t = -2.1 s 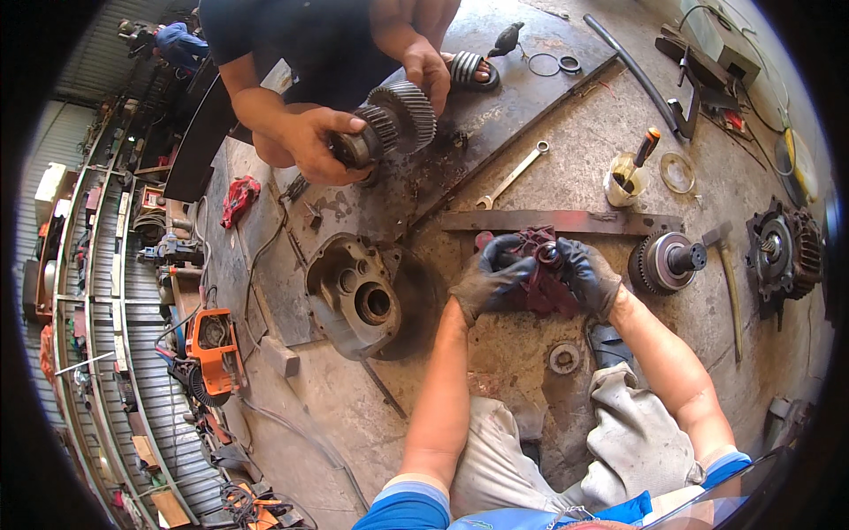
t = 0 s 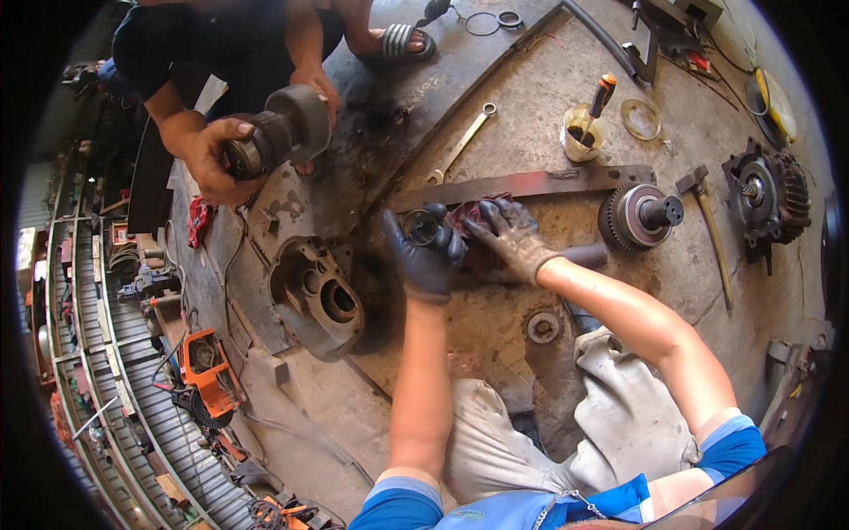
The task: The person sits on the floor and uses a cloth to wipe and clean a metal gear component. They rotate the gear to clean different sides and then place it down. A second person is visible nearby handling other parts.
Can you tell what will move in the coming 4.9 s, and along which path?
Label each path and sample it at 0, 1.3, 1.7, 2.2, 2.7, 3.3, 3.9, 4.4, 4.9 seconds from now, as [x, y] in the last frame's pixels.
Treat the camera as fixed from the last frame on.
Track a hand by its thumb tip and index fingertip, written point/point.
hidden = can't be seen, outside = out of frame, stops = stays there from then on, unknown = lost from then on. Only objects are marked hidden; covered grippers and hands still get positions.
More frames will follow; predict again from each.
maroon cloth rag: [478, 236] [458, 200] [470, 212] stops
small metal sleeve ring: [422, 227] [401, 240] [513, 211] [636, 265] [679, 219] [669, 212] stops
left hand: [379, 217]/[435, 212] [363, 232]/[417, 216] [528, 221]/[518, 191] [634, 288]/[646, 238] [615, 265]/[606, 212] [607, 257]/[602, 208] stops
right hand: [491, 269]/[470, 224] [488, 262]/[475, 212] [518, 280]/[517, 237] [638, 271]/[629, 265] [680, 216]/[674, 195] [653, 233]/[677, 188] stops

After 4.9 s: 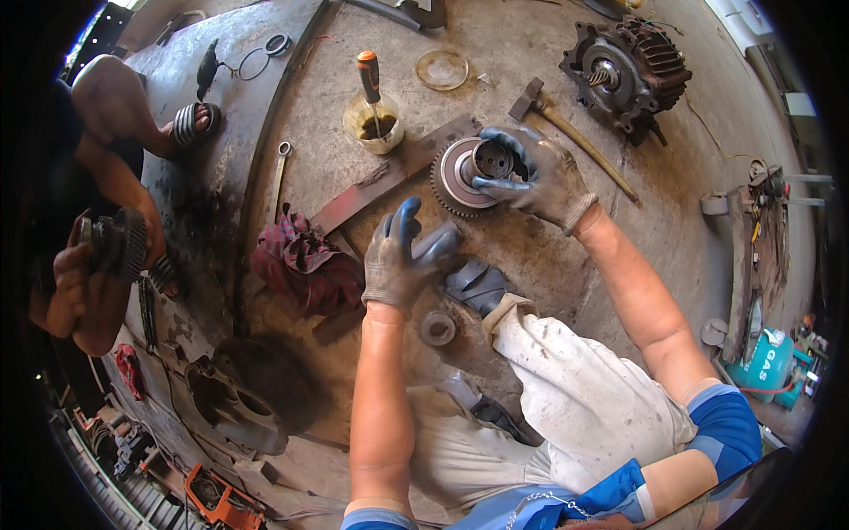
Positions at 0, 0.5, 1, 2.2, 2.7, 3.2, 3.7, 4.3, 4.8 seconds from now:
maroon cloth rag: [305, 266] [305, 266] [305, 266] [305, 266] [305, 266] [316, 260] [270, 343] [290, 295] [318, 265]
small metal sleeve ring: [492, 159] [491, 160] [493, 160] [350, 209] [341, 211] stops
left hand: [448, 239]/[416, 201] [447, 237]/[417, 200] [438, 235]/[407, 200] [370, 301]/[342, 287] [347, 296]/[278, 274] [325, 274]/[303, 232] [261, 356]/[232, 330] [285, 298]/[256, 269] [313, 256]/[299, 240]
right hand: [484, 188]/[485, 127] [483, 193]/[485, 129] [487, 190]/[477, 134] [357, 217]/[344, 194] [385, 258]/[361, 228] [527, 269]/[522, 239] [541, 256]/[540, 232] [537, 254]/[536, 229] [549, 180]/[566, 137]

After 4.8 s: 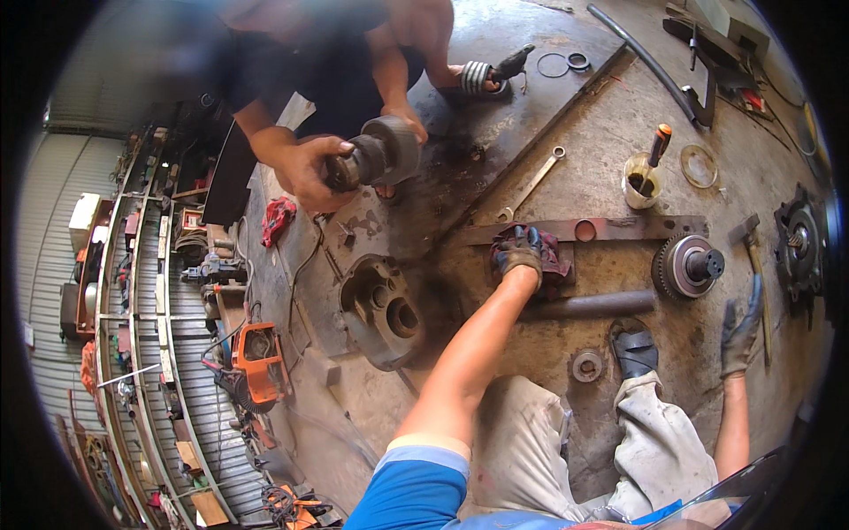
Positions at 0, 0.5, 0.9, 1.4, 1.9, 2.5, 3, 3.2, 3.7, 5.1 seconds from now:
left hand: [534, 248]/[528, 229] [550, 250]/[535, 228] [548, 251]/[541, 226] [551, 253]/[543, 226] [560, 252]/[539, 224] [549, 255]/[538, 223] stops
right hand: [730, 303]/[756, 276] [733, 232]/[739, 204] [712, 220]/[711, 207] [702, 211]/[707, 211] stops

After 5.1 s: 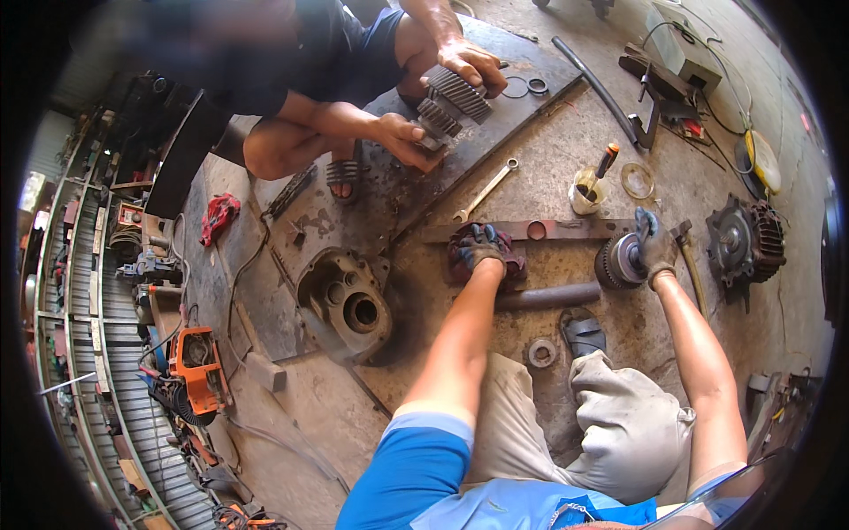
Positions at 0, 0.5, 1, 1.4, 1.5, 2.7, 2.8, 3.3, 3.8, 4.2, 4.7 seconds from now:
maroon cloth rag: [484, 256] [509, 243] stops
left hand: [502, 256]/[489, 227] [485, 102]/[425, 53] [582, 228]/[538, 173] [542, 194]/[510, 150] [559, 229]/[539, 184] [596, 203]/[529, 162] [598, 203]/[530, 163] [599, 210]/[537, 169] [603, 218]/[546, 174] [615, 232]/[558, 190] [605, 242]/[558, 199]

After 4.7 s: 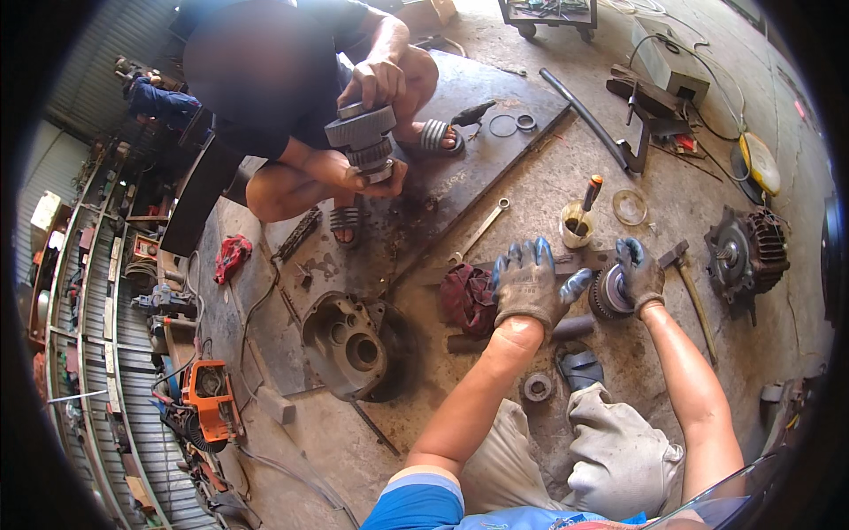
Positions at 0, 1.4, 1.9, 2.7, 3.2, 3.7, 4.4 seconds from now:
left hand: [585, 277]/[538, 238] [640, 343]/[645, 274] [613, 326]/[619, 264] [484, 292]/[483, 279] [485, 283]/[481, 280] [492, 292]/[486, 276] [495, 294]/[486, 272]

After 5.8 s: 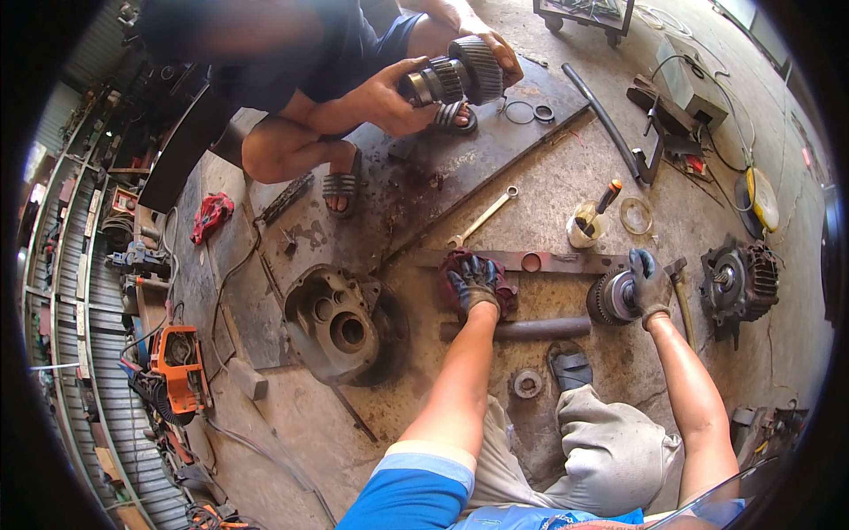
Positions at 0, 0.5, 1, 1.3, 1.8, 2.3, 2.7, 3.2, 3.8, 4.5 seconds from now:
left hand: [492, 279]/[486, 268] [490, 272]/[484, 263] [495, 274]/[488, 271] [494, 275]/[486, 271] [493, 273]/[484, 270] [500, 283]/[486, 263] [492, 270]/[486, 270] [507, 279]/[488, 255] [508, 279]/[488, 255] [517, 296]/[496, 251]
right hand: [633, 254]/[638, 255] [633, 253]/[637, 254] [633, 253]/[638, 253] [633, 254]/[638, 253] [631, 253]/[637, 254] [631, 253]/[638, 254] [632, 253]/[638, 250] [643, 249]/[645, 241] stops

